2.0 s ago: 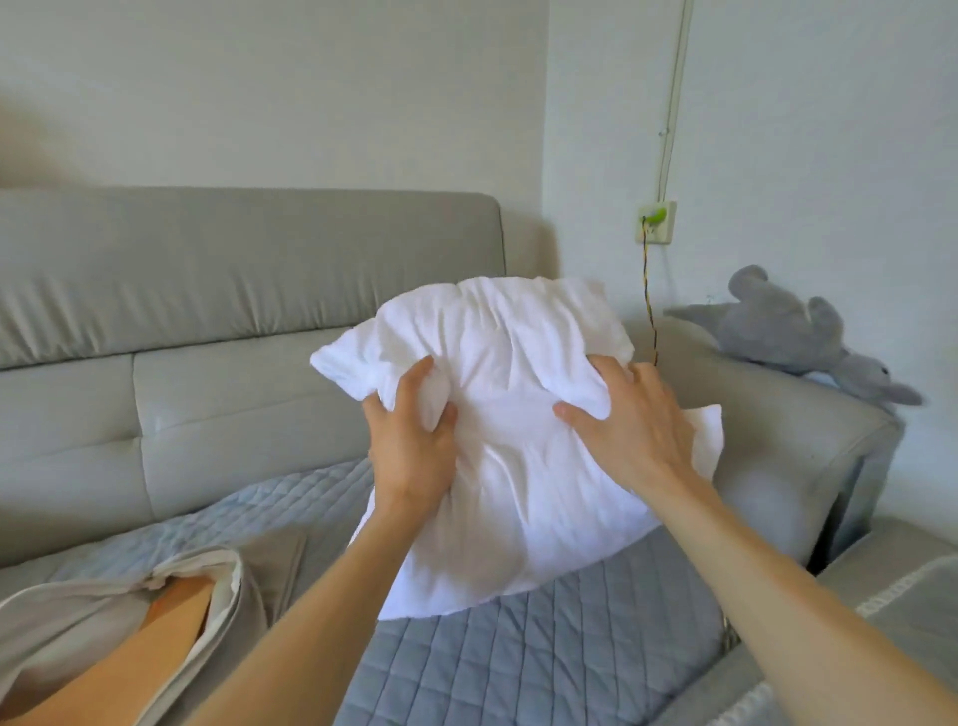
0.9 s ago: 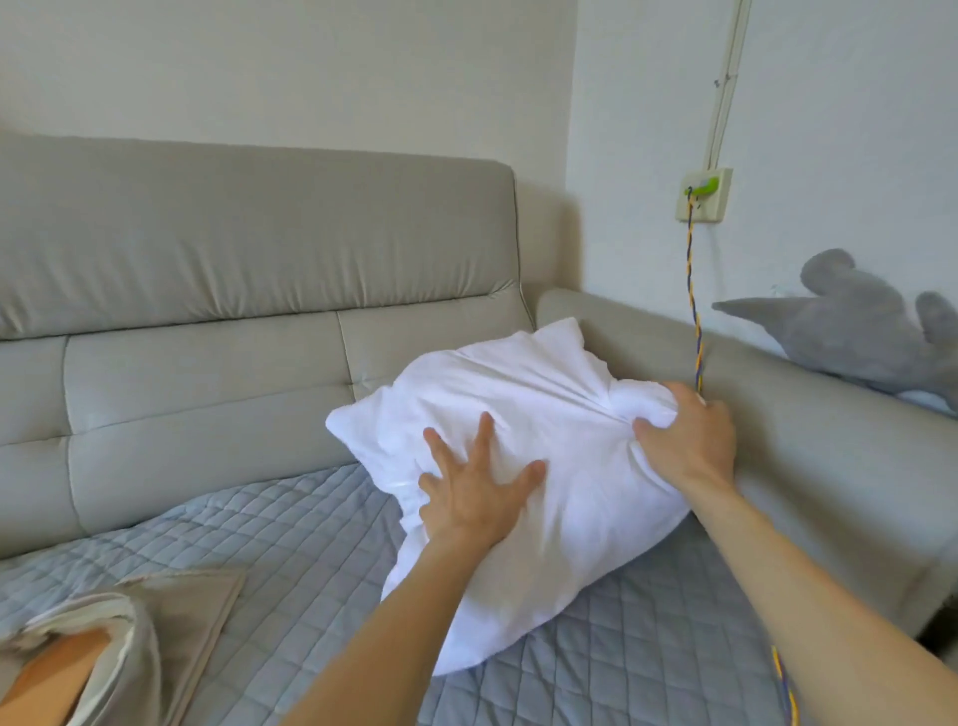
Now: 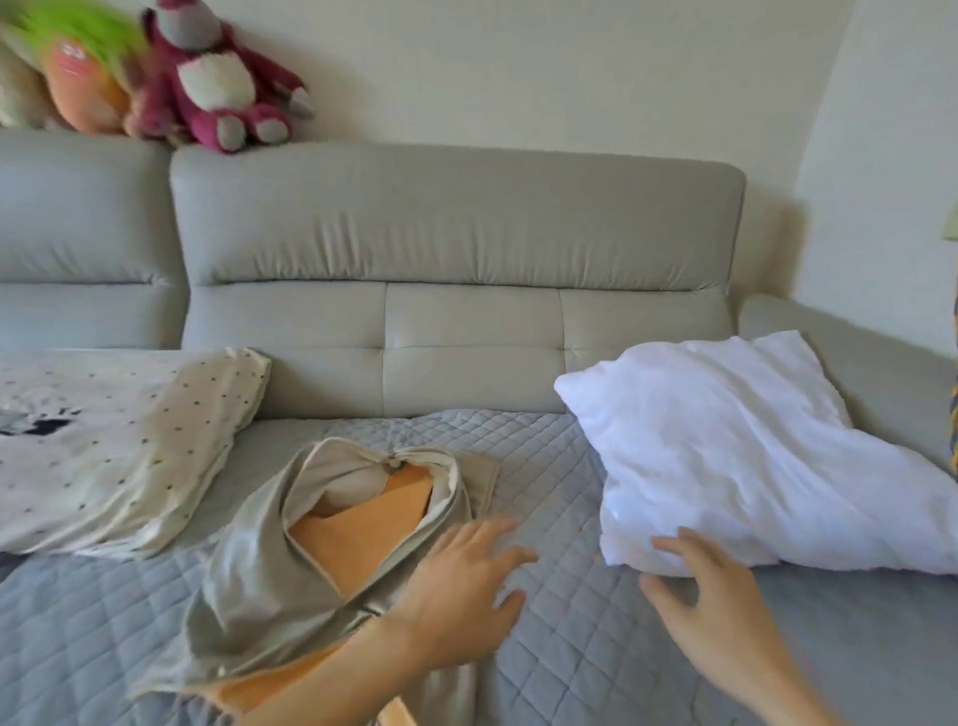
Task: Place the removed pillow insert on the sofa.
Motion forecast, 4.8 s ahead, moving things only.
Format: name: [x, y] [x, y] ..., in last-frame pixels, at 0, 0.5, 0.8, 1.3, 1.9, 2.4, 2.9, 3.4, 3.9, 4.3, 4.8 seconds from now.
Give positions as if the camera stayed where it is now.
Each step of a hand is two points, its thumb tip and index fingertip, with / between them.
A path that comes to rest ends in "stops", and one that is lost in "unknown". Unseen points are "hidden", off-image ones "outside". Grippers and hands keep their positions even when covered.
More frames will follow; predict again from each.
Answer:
beige and orange pillowcase: [344, 561] [349, 570] [370, 503] [384, 367] [416, 283] [418, 571] [422, 632] [439, 552] [443, 544] [442, 554] [439, 557]
left hand: [526, 587]/[540, 545] outside/[265, 654] [210, 501]/[229, 477] [177, 245]/[207, 246] [254, 274]/[278, 255] [137, 716]/[204, 674] [313, 605]/[344, 594] [428, 483]/[429, 469] [443, 483]/[444, 471] [437, 492]/[433, 491] [435, 466]/[438, 459]
right hand: [641, 586]/[644, 550] [390, 716]/[396, 657] [520, 467]/[486, 453] [544, 259]/[562, 290] [574, 290]/[547, 262] [657, 682]/[595, 633] [501, 618]/[506, 586] [458, 492]/[459, 480] [450, 466]/[449, 439] [453, 465]/[451, 438] [459, 473]/[446, 453]

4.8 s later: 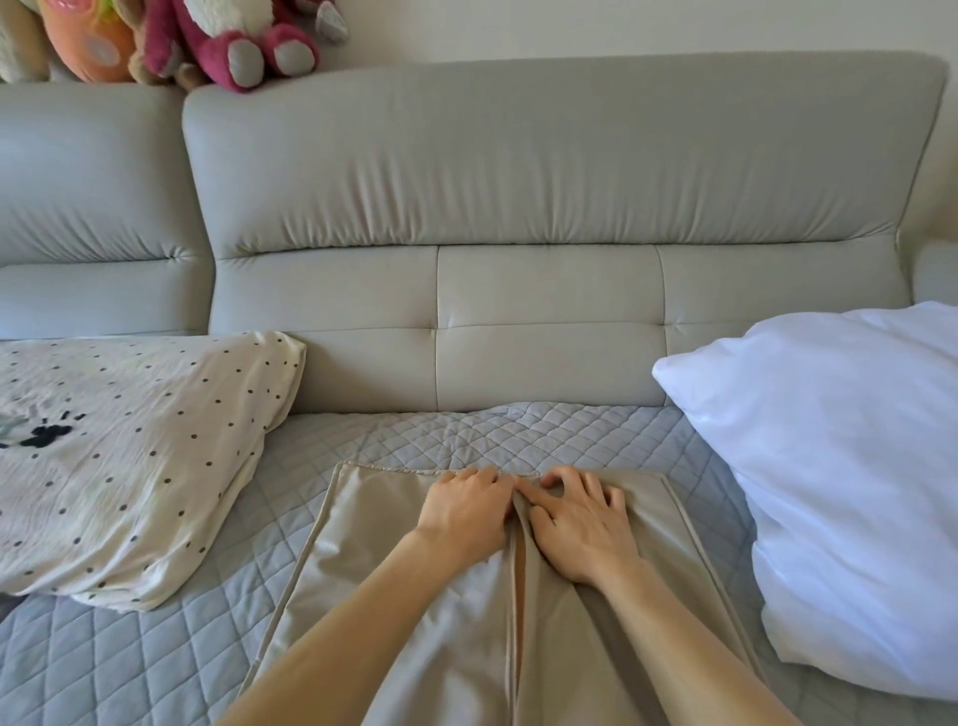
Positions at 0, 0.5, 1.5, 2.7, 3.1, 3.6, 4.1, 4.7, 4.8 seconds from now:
beige and orange pillowcase: [512, 614] [516, 664] [511, 705] outside outside outside outside outside outside
left hand: [503, 491]/[504, 479] [505, 611]/[516, 608] outside outside outside outside outside outside outside
right hand: [535, 500]/[515, 470] [533, 501]/[514, 471] [693, 666]/[713, 612] [273, 593]/[316, 562] [340, 462]/[359, 435] [361, 492]/[379, 491] outside/[19, 594] outside outside

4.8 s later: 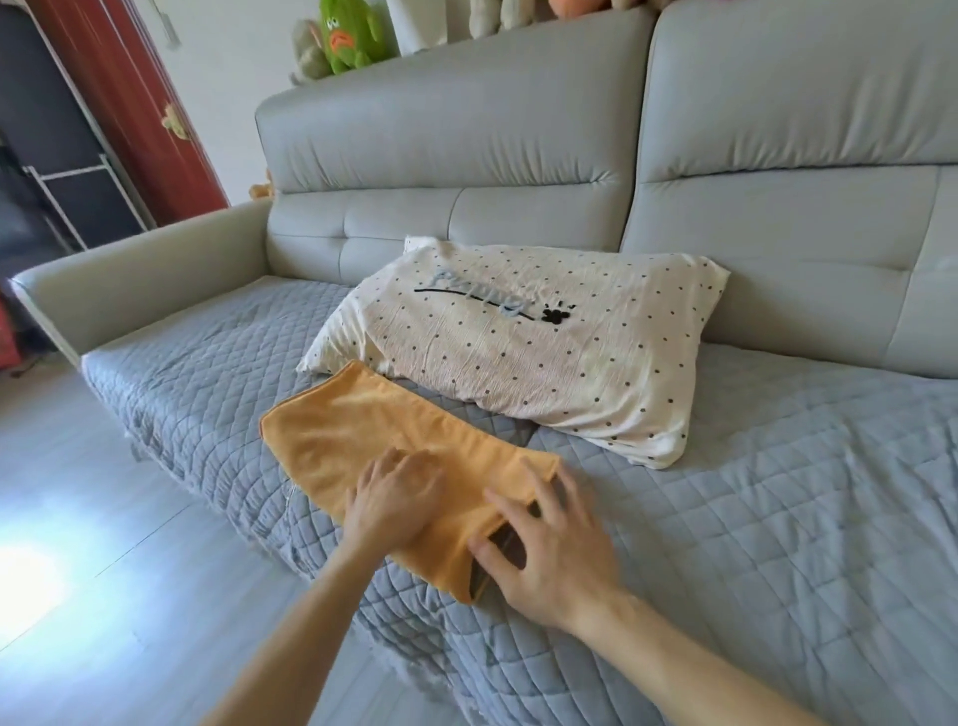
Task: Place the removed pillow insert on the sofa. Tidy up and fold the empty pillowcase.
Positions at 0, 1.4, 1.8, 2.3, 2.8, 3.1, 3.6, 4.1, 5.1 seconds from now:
beige and orange pillowcase: [404, 472] hidden hidden hidden hidden hidden hidden hidden [601, 527]

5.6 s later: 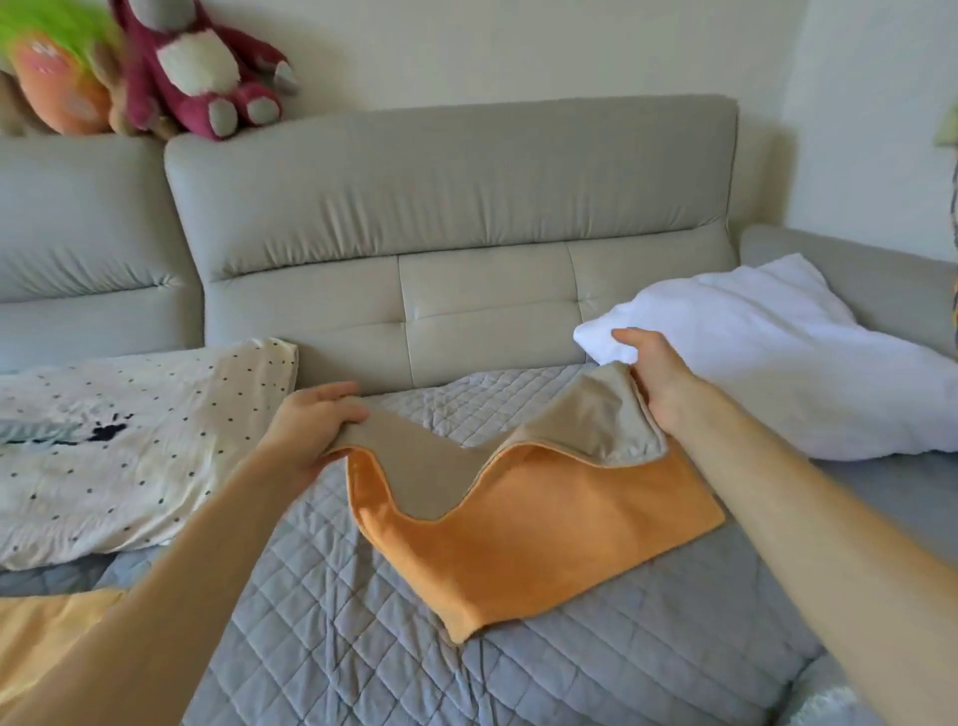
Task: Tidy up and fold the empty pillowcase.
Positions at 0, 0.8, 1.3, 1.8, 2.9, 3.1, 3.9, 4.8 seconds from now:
beige and orange pillowcase: [516, 494] [470, 519] [489, 571] [497, 560] [507, 546] [509, 543] [519, 544] [536, 547]
left hand: [364, 411]/[363, 385] [335, 615]/[323, 561] [312, 672]/[330, 602] [453, 520]/[447, 481] [593, 484]/[590, 475] [581, 482]/[585, 479] [607, 509]/[587, 505] [497, 501]/[479, 497]
right hand: [604, 347]/[593, 363] [598, 513]/[596, 478] [654, 573]/[645, 550] [552, 517]/[554, 469] [614, 486]/[615, 492] [603, 483]/[599, 488] [601, 503]/[605, 500] [611, 474]/[612, 479]

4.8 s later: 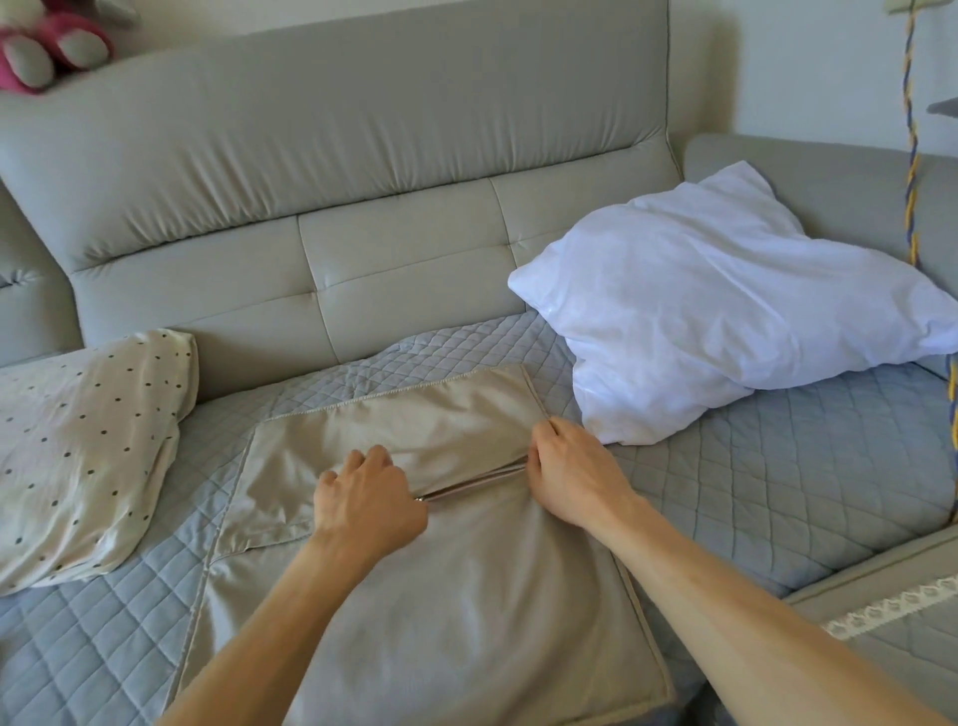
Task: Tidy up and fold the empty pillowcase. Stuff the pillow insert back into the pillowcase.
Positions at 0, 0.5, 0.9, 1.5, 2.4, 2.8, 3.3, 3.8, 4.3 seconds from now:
white pillow insert: [716, 299] [716, 299] [716, 299] [716, 299] [716, 299] [716, 299] [711, 294] [690, 397] [601, 492]
beige and orange pillowcase: [427, 557] [372, 578] [342, 552] [375, 450] [355, 553] [425, 462] stops
left hand: [409, 493]/[394, 489] [216, 548]/[202, 570] [243, 519]/[249, 503] [291, 418]/[288, 408] [395, 551]/[378, 500] [561, 464]/[549, 427] [556, 468]/[544, 426] [580, 377]/[580, 398] [503, 590]/[484, 451]
right hand: [538, 444]/[541, 449] [544, 461]/[543, 466] [517, 426]/[526, 440] [501, 361]/[513, 351] [534, 555]/[552, 481] [629, 430]/[641, 349] [671, 309]/[672, 330] [581, 519]/[575, 488] [693, 435]/[763, 364]

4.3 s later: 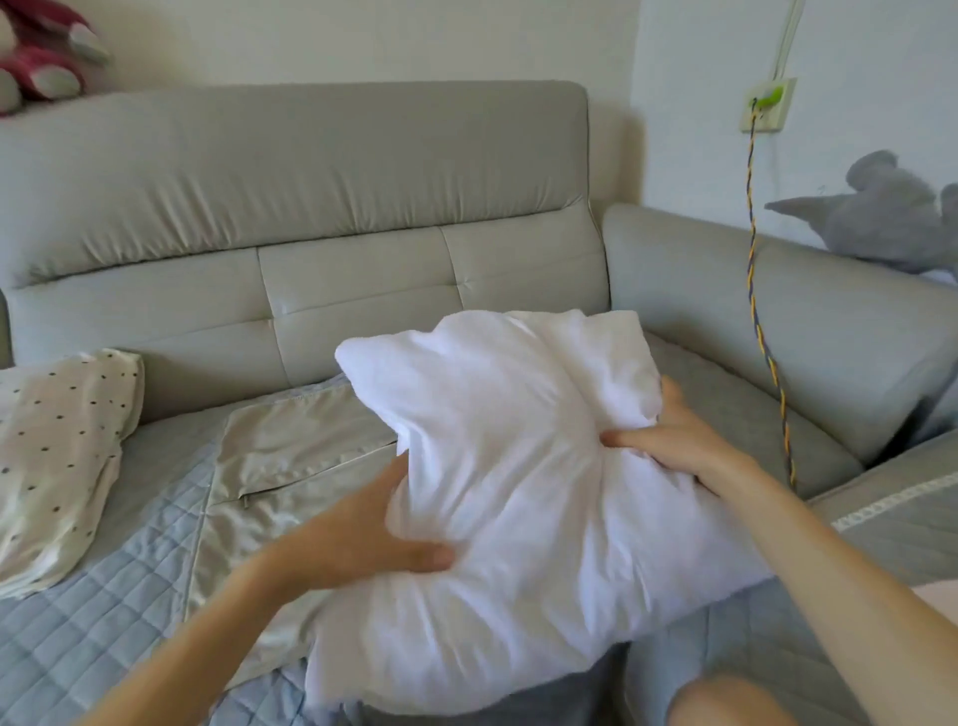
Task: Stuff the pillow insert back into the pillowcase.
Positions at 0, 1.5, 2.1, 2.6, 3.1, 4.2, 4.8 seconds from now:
white pillow insert: [531, 494] [419, 474] [415, 519] [405, 549] [386, 571] [383, 550] [382, 525]
beige and orange pillowcase: [284, 486] [284, 486] [284, 486] [284, 486] [284, 486] [350, 413] [420, 369]
left hand: [449, 556]/[435, 449] [307, 388]/[223, 348] [374, 431]/[363, 406] [382, 488]/[379, 465] [355, 415]/[326, 382] [408, 434]/[415, 425] [378, 344]/[388, 345]
right hand: [596, 437]/[650, 386] [464, 362]/[516, 340] [408, 418]/[418, 388] [402, 403]/[479, 376] [408, 425]/[447, 427] [445, 472]/[449, 420] [390, 431]/[375, 390]

